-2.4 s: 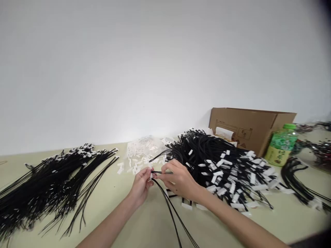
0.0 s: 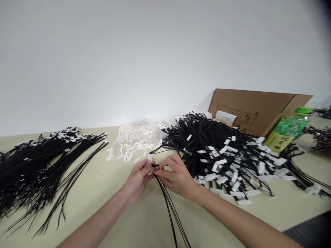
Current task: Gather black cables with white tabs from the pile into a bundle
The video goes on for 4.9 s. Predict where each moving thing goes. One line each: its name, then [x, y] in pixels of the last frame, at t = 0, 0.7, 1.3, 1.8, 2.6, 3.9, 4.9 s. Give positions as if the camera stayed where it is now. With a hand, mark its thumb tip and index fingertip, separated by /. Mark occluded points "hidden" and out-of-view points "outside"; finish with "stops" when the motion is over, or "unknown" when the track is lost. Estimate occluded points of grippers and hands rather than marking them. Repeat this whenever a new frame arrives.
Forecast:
right hand: [160, 173]/[154, 175] [207, 131]/[203, 126] [168, 165]/[166, 166] [167, 166]/[166, 167] [167, 167]/[166, 167] [160, 180]/[158, 182] [172, 161]/[168, 163]

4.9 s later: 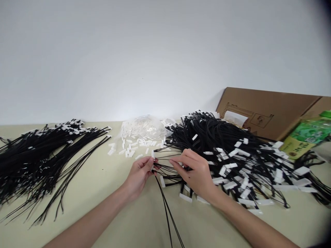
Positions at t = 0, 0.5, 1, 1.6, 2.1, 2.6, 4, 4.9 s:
bundle of black cables with white connector: [158, 169] [158, 168] [158, 168] [158, 167] [161, 172] [157, 169] [157, 167] [162, 161]
left hand: [156, 158]/[159, 161] [155, 158]/[158, 161] [156, 158]/[158, 161] [156, 159]/[159, 162] [162, 165]/[166, 169] [154, 157]/[157, 161] [152, 157]/[155, 160] [156, 158]/[158, 162]
right hand: [176, 160]/[171, 161] [176, 161]/[174, 166] [175, 161]/[175, 168] [175, 160]/[178, 167] [170, 167]/[167, 172] [168, 175]/[159, 171] [164, 168]/[158, 167] [227, 126]/[226, 128]

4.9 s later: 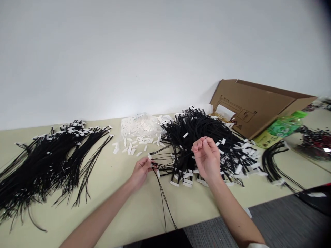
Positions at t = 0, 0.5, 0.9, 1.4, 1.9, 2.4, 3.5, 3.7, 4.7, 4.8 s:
left hand: [152, 159]/[154, 161] [147, 154]/[148, 155] [147, 154]/[148, 155] [149, 155]/[150, 156] [150, 156]/[151, 157] [151, 159]/[152, 159] [147, 155]/[150, 156] [147, 155]/[150, 157] [151, 158]/[154, 161] [151, 159]/[154, 161]
right hand: [203, 140]/[203, 141] [179, 176]/[176, 177] [148, 215]/[140, 213] [156, 166]/[151, 166] [156, 166]/[151, 166] [157, 169]/[154, 169] [196, 143]/[191, 146] [175, 150]/[169, 144] [158, 161]/[156, 161] [158, 161]/[157, 161]

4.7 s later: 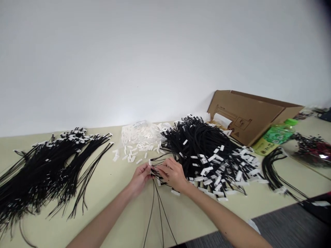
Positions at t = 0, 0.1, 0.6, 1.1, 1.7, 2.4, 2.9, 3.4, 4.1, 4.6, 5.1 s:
bundle of black cables with white connector: [155, 172] [155, 171] [155, 172] [156, 172] [156, 172] [155, 170] [152, 169] [151, 166] [152, 166] stops
left hand: [152, 165]/[155, 168] [152, 165]/[155, 168] [153, 165]/[156, 168] [154, 165]/[156, 168] [154, 165]/[157, 168] [154, 165]/[156, 167] [147, 161]/[149, 163] [145, 160]/[147, 162] [150, 162]/[152, 165] stops
right hand: [158, 168]/[157, 168] [159, 168]/[157, 168] [159, 168]/[158, 168] [159, 168]/[158, 168] [160, 168]/[159, 168] [159, 168]/[155, 166] [156, 189]/[146, 192] [199, 138]/[197, 131] [163, 164]/[159, 164] [161, 167]/[160, 169] [161, 167]/[160, 169]

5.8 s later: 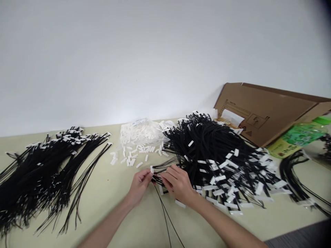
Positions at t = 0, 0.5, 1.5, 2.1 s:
bundle of black cables with white connector: [157, 177] [150, 173] [153, 179] [156, 177]
left hand: [154, 173]/[157, 174] [145, 166]/[148, 168] [147, 168]/[151, 170] [152, 173]/[155, 176]
right hand: [163, 176]/[161, 178] [163, 184]/[156, 184] [223, 157]/[216, 154] [163, 179]/[162, 180]

